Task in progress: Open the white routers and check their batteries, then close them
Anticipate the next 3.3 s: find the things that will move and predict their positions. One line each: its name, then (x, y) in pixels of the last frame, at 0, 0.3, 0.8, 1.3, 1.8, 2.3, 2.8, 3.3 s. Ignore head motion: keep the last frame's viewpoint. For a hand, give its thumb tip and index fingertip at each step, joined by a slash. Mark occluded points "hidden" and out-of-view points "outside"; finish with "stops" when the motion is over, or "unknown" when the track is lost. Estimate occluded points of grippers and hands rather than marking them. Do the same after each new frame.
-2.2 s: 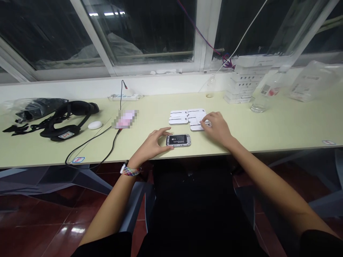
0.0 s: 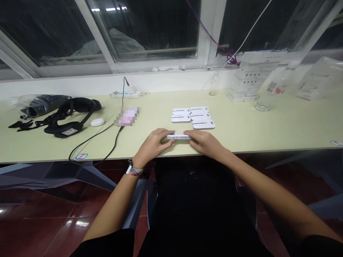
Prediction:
white pocket router: (178, 137) (180, 138) (180, 139) (179, 137) (178, 135) (176, 139) (180, 99) (181, 104)
left hand: (175, 140)/(178, 133) (171, 139)/(178, 134) (172, 141)/(183, 135) (171, 139)/(178, 136) (170, 137)/(172, 126) (178, 144)/(181, 135) (179, 103)/(182, 98) (185, 105)/(186, 100)
right hand: (191, 139)/(182, 134) (190, 139)/(181, 135) (190, 142)/(177, 135) (191, 140)/(180, 135) (188, 141)/(181, 127) (186, 144)/(180, 133) (188, 141)/(182, 133) (197, 116)/(193, 112)

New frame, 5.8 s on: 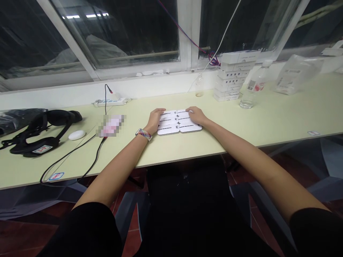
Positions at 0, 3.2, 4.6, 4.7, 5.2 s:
left hand: (163, 112)/(167, 110) (151, 168)/(157, 173) (176, 125)/(177, 118) stops
right hand: (190, 113)/(185, 111) (228, 159)/(229, 170) (181, 121)/(180, 117) stops

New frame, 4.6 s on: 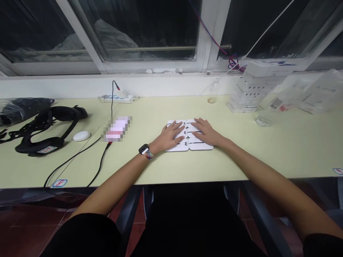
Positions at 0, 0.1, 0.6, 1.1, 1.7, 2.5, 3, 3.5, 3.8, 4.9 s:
white pocket router: (201, 145) (201, 145) (201, 145) (201, 145) (204, 153) (201, 161) (196, 164) (194, 166) stops
white router back cover: hidden hidden hidden hidden hidden (202, 161) (197, 163) (195, 167) (194, 167) (193, 165)
left hand: (185, 136)/(186, 127) (185, 136)/(186, 127) (185, 136)/(186, 127) (184, 136)/(185, 129) (189, 145)/(193, 134) (193, 163)/(194, 157) (190, 175)/(187, 163) (185, 175)/(185, 164) (184, 174)/(186, 162) (184, 173)/(185, 158)
right hand: (191, 132)/(190, 125) (191, 132)/(190, 125) (192, 132)/(190, 125) (200, 143)/(198, 145) (201, 158)/(197, 152) (199, 154)/(195, 152) (212, 170)/(204, 167) (212, 172)/(205, 173) (211, 173)/(205, 172) (207, 169)/(208, 174)

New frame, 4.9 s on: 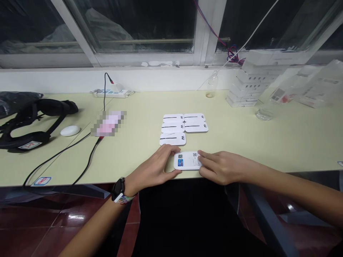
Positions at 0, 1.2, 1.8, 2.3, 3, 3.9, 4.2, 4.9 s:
white router back cover: (189, 160) (189, 160) (190, 162) (220, 142) (219, 139) stops
black router battery: hidden hidden hidden (189, 162) (189, 162) (184, 165) (184, 164) (195, 154)
left hand: (180, 170)/(181, 153) (178, 171)/(184, 148) (178, 172)/(184, 145) (179, 171)/(184, 146) (179, 171)/(183, 146) (179, 171)/(178, 139) stops
right hand: (204, 165)/(206, 170) (201, 166)/(197, 151) (203, 164)/(200, 156) (231, 145)/(240, 152) (208, 155)/(211, 160) (183, 163)/(182, 166) (180, 164)/(182, 164) (192, 161)/(191, 151)

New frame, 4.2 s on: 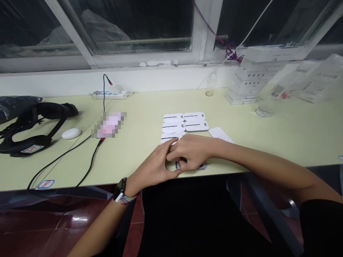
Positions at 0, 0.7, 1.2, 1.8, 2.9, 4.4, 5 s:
black router battery: (185, 162) (196, 152) (210, 153) (212, 154) (211, 153) (201, 151) (191, 154)
right hand: (181, 163)/(184, 163) (194, 159)/(193, 149) (219, 157)/(216, 147) (221, 159)/(217, 146) (220, 158)/(216, 147) (205, 154)/(197, 134) (186, 162)/(173, 146)

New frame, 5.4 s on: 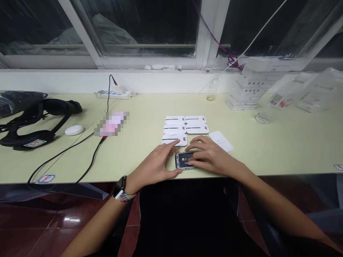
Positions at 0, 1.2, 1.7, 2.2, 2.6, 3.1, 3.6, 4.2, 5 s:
white router back cover: (221, 141) (190, 160) (191, 160) (190, 161) (190, 160) (190, 158) (190, 157) (191, 157) hidden
left hand: (180, 170)/(182, 141) (180, 170)/(182, 141) (180, 171)/(183, 144) (180, 171)/(183, 145) (180, 171)/(181, 158) (176, 165)/(184, 155) (175, 162)/(186, 153) (177, 163)/(188, 154) (175, 162)/(189, 153)
right hand: (190, 163)/(190, 163) (192, 168)/(186, 161) (194, 171)/(183, 161) (194, 172)/(184, 163) (194, 173)/(184, 162) (204, 165)/(192, 155) (204, 161)/(192, 151) (203, 162)/(207, 132) (201, 163)/(189, 151)

